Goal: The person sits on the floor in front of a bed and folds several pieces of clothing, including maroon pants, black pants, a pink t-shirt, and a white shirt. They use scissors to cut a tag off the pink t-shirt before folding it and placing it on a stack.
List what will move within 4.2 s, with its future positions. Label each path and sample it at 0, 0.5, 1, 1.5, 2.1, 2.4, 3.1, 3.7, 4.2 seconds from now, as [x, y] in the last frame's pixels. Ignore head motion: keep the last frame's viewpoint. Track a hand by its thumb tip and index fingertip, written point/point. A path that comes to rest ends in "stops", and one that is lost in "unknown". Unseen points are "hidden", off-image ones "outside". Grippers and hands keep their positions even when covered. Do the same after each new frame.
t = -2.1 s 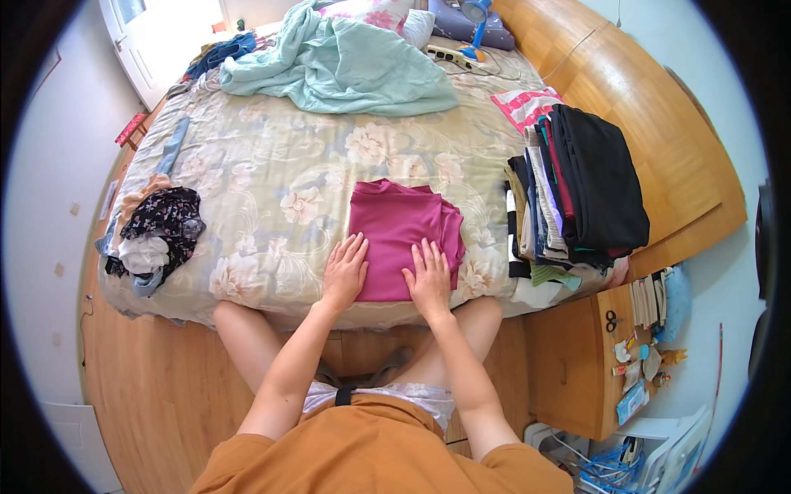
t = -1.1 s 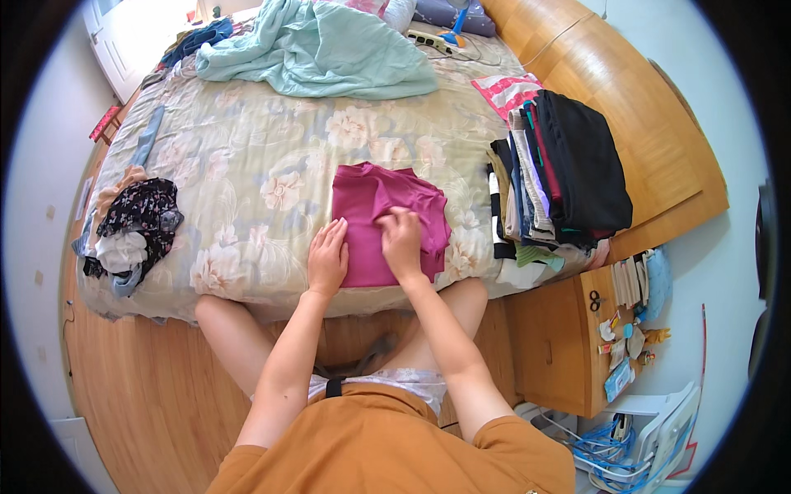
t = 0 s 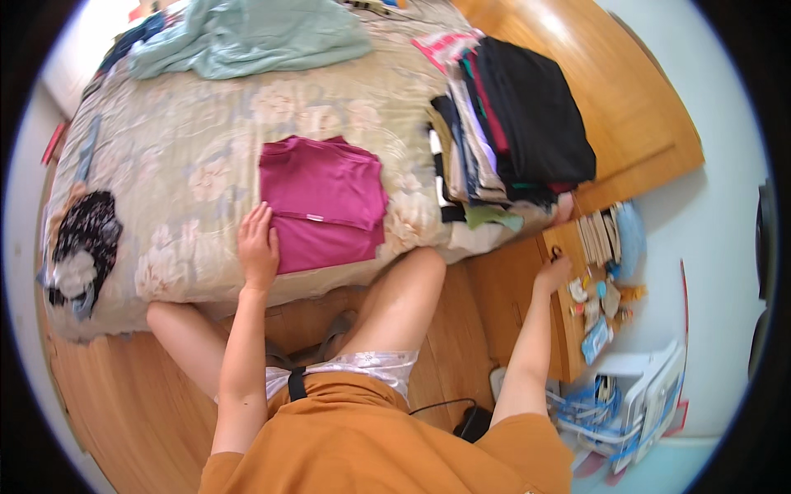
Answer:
black-handled scissors: [557, 258] [348, 266] [234, 287] [224, 276] [238, 226] [241, 224] [251, 223] stops
left hand: [272, 228]/[269, 208] [322, 274]/[330, 258] [260, 290]/[270, 263] [255, 277]/[243, 259] [254, 227]/[256, 200] [253, 225]/[256, 200] [260, 224]/[265, 195] stops
right hand: [549, 260]/[560, 255] [368, 278]/[373, 278] [289, 302]/[282, 302] [284, 218]/[284, 213] [303, 203]/[303, 202] [301, 202]/[300, 189] [296, 217]/[300, 216] [300, 210]/[293, 194] [285, 216]/[291, 208]

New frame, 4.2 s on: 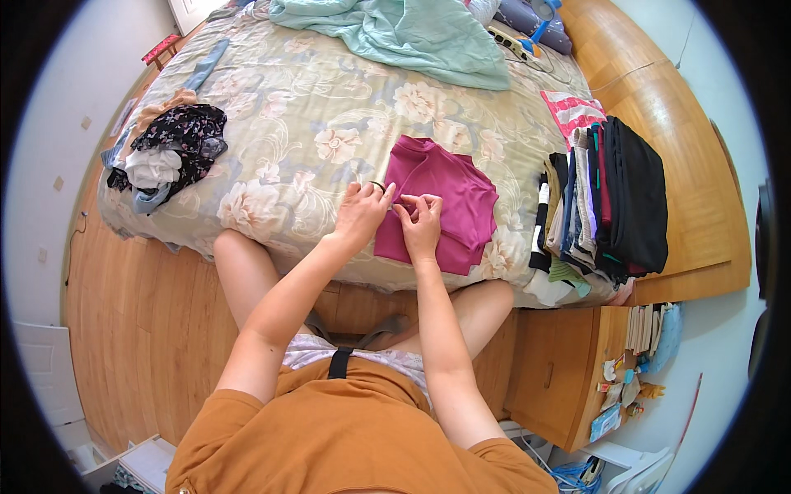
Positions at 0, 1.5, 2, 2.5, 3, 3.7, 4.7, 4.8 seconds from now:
pink t-shirt: [436, 205] [438, 205] [435, 203] [435, 203] [429, 198] [426, 207] [422, 213] [422, 213]
black-handled scissors: [387, 199] [389, 201] [359, 181] [345, 182] [342, 179] [341, 175] [440, 180] [442, 180]
left hand: [376, 207]/[391, 184] [377, 204]/[391, 182] [358, 190]/[358, 168] [343, 194]/[343, 169] [342, 192]/[340, 170] [341, 188]/[339, 169] [445, 182]/[448, 187] [448, 182]/[451, 187]
right hand: [399, 206]/[407, 202] [411, 208]/[418, 210] [412, 224]/[414, 229] [453, 213]/[453, 203] [404, 233]/[407, 224] [456, 156]/[462, 154] [444, 153]/[445, 154] [446, 153]/[447, 155]

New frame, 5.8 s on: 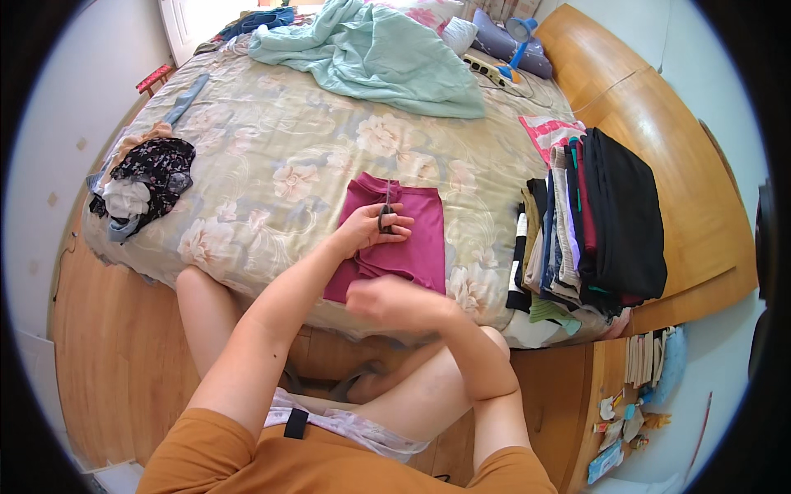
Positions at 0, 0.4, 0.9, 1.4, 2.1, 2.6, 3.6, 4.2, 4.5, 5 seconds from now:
pink t-shirt: [398, 247] [398, 247] [398, 247] [398, 247] [398, 247] [398, 247] [398, 247] [398, 247] [393, 243] [414, 241]
black-handled scissors: [387, 209] [395, 211] [413, 217] [437, 219] [415, 223] [303, 350] [603, 377] stops
left hand: [395, 213]/[401, 207] [407, 220]/[406, 209] [422, 223]/[426, 221] [439, 221]/[447, 226] [421, 222]/[430, 221] [304, 357]/[306, 339] [311, 352]/[320, 347] [316, 331]/[326, 325] [335, 288]/[344, 273] [339, 301]/[349, 280]
right hand: [357, 310]/[358, 311] [456, 205]/[459, 199] [449, 197]/[452, 198] [449, 200]/[453, 202] [453, 211]/[454, 213] [314, 348]/[308, 330] [608, 380]/[604, 377] [481, 310]/[491, 293] [437, 244]/[439, 233] [488, 259]/[475, 255]

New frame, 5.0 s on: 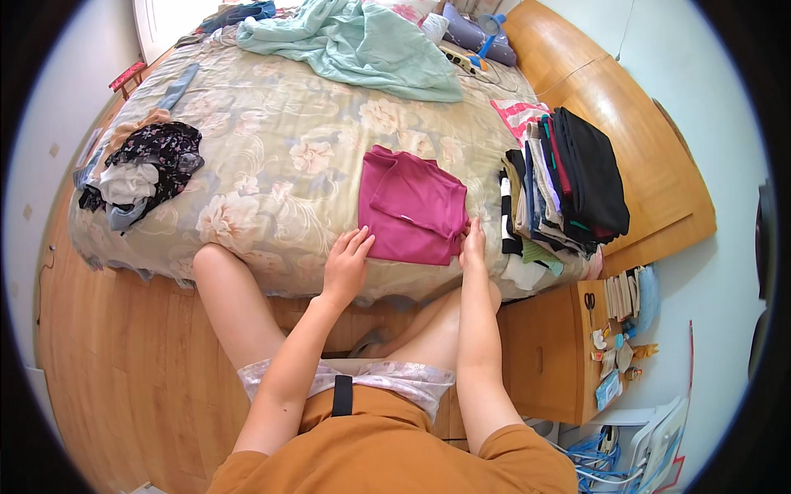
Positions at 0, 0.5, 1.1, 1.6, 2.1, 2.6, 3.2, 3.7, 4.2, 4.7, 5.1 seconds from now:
pink t-shirt: [413, 206] [412, 206] [409, 203] [408, 202] [392, 235] [386, 244] [354, 258] [346, 154] [369, 205] [373, 209] [368, 213]
left hand: [362, 259]/[372, 236] [359, 258]/[371, 236] [358, 257]/[372, 237] [362, 261]/[372, 237] [339, 264]/[339, 255] [331, 275]/[334, 278] [167, 229]/[185, 207] [170, 215]/[187, 193] [392, 321]/[392, 311] [395, 337]/[399, 331] [392, 336]/[396, 332]
right hand: [478, 216]/[465, 215] [464, 226]/[469, 228] [451, 208]/[457, 219] [434, 207]/[439, 186] [340, 296]/[337, 290] [401, 232]/[426, 227] [548, 184]/[540, 184] [519, 70]/[517, 65] [331, 287]/[343, 270] [352, 297]/[353, 289] [348, 292]/[352, 290]

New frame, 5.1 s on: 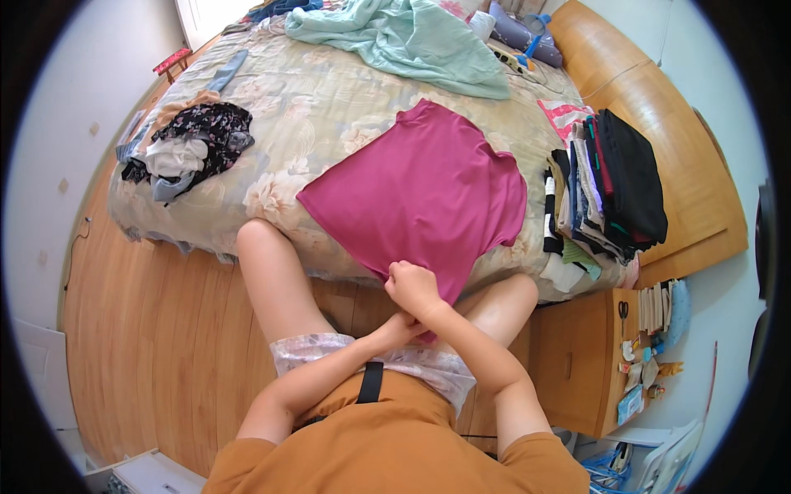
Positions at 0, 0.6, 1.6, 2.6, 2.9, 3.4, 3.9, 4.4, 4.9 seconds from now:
pink t-shirt: [418, 201] [407, 226] [444, 95] [460, 123] [506, 137] [434, 210] [447, 153] [443, 183] [421, 183]
left hand: [430, 325]/[434, 322] [390, 240]/[400, 236] outside outside [365, 135]/[353, 115] [310, 98]/[267, 93] [393, 58]/[391, 46] [368, 200]/[359, 206] [303, 176]/[306, 179]
right hand: [391, 277]/[395, 276] [327, 334]/[319, 328] [569, 184]/[566, 186] [598, 113]/[551, 89] [680, 105]/[665, 80] [672, 162]/[661, 142] [553, 130]/[544, 136] [473, 237]/[487, 244] [513, 262]/[517, 264]

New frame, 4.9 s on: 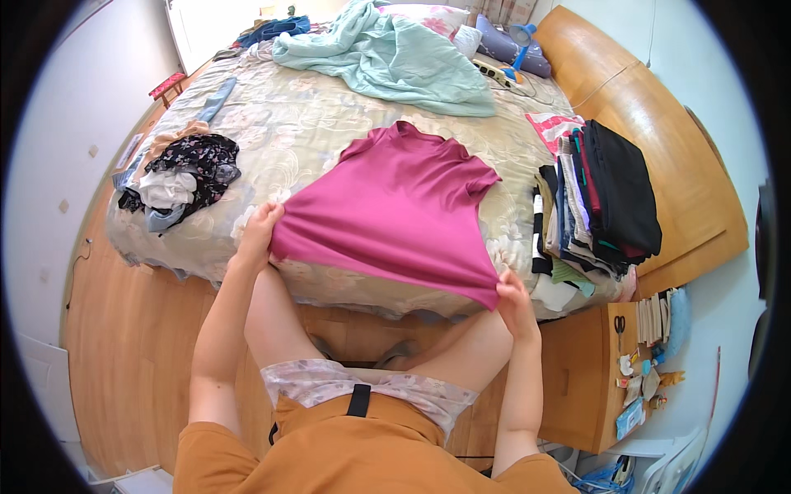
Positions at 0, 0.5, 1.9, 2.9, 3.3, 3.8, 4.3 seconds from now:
pink t-shirt: [398, 212] [400, 225] [406, 226] stops
left hand: [285, 209]/[288, 212] [311, 220]/[313, 223] [321, 207]/[317, 211] [323, 212]/[320, 216] [322, 211]/[318, 216] stops
right hand: [497, 287]/[501, 289] [480, 254]/[484, 252] [508, 198]/[512, 198] [478, 258]/[488, 255] [492, 250]/[493, 256] [504, 257]/[501, 262] [495, 250]/[486, 250]

